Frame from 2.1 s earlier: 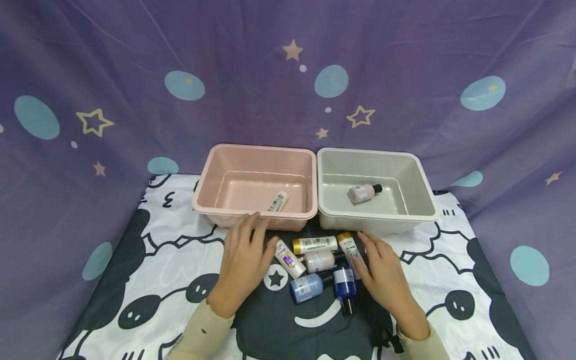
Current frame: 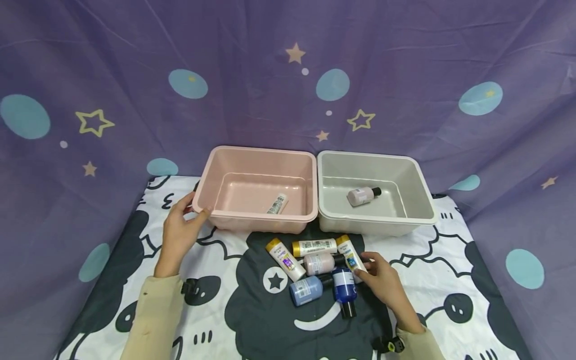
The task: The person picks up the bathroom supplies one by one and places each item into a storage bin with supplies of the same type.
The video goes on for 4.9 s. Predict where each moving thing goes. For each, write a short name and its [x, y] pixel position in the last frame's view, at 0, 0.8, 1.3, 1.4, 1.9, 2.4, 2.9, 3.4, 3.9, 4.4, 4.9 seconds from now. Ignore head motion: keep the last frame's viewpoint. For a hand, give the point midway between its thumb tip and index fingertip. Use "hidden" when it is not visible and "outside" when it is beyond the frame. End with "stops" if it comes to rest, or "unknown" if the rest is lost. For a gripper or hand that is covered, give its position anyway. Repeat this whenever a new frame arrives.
white shampoo bottle with gold cap and blue label: [351, 255] [364, 255] [349, 228] [342, 213] [284, 164] [267, 162] [255, 205] stops
right hand: [352, 262] [373, 253] [363, 223] [356, 209] [295, 151] [271, 149] [275, 154] [307, 190] [327, 231] [324, 241] [321, 244]

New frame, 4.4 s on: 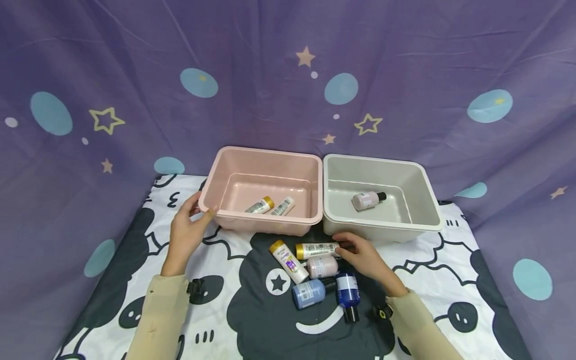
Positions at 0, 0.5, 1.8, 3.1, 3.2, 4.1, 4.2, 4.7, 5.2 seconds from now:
white shampoo bottle with gold cap and purple label: [318, 250] [318, 250] [325, 250] [317, 195] [308, 181] [273, 161] [275, 163] [267, 193] [267, 193]
right hand: [328, 244] [325, 246] [332, 244] [332, 186] [322, 171] [278, 149] [277, 151] [282, 147] [293, 182]

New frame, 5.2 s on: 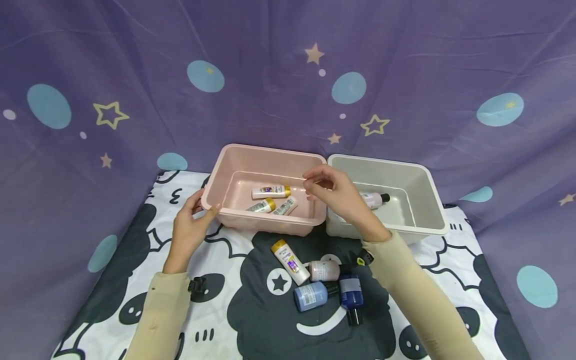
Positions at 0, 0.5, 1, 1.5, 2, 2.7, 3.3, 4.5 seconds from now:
white shampoo bottle with gold cap and purple label: [290, 261] [290, 261] [290, 261] [290, 261] [290, 261] [285, 264] [291, 263] [288, 162]
right hand: [298, 182] [302, 224] [289, 240] [279, 244] [279, 255] [270, 252] [277, 248] [281, 151]

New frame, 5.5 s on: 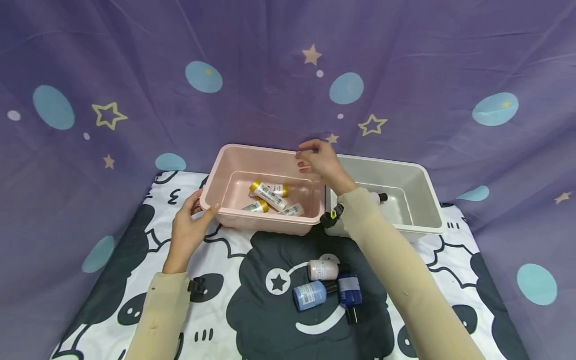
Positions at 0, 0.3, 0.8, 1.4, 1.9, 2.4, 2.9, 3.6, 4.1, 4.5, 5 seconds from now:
light blue bottle with black cap: [312, 295] [312, 295] [312, 295] [312, 295] [312, 295] [312, 295] [313, 294] [313, 293] [315, 291] [327, 259] [358, 200]
left hand: [203, 196] [203, 196] [202, 197] [225, 215] [270, 249] [291, 271] [301, 287] [302, 293] [301, 281] [309, 250] [340, 192]
right hand: [292, 152] [305, 157] [329, 176] [368, 197] [417, 208] [439, 216] stops

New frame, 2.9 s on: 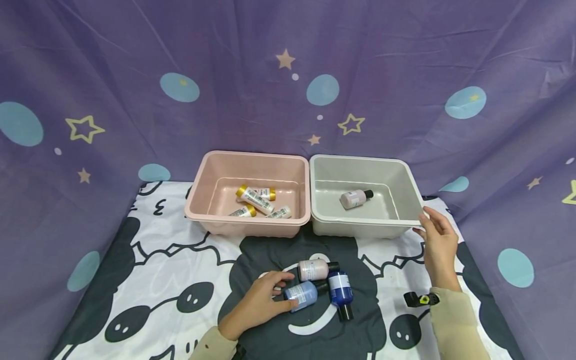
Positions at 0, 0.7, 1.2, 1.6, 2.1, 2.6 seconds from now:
light blue bottle with black cap: [303, 295] [303, 294] [305, 291] [314, 259] [341, 199] [369, 168]
left hand: [290, 289] [291, 294] [290, 282] [295, 251] [321, 192] [355, 160]

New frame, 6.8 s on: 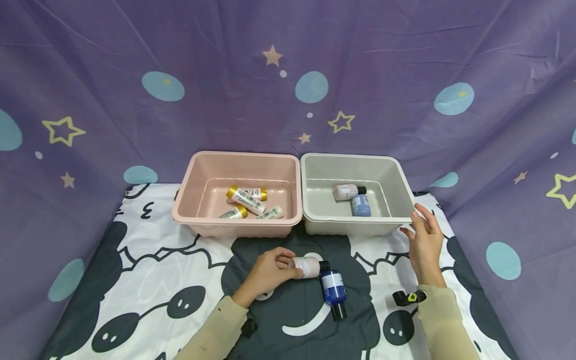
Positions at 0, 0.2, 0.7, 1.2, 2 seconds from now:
pale pink bottle with black cap: [308, 267] [310, 265] [321, 248] [346, 205] [363, 165]
left hand: [293, 264] [293, 261] [301, 244] [326, 198] [349, 157]

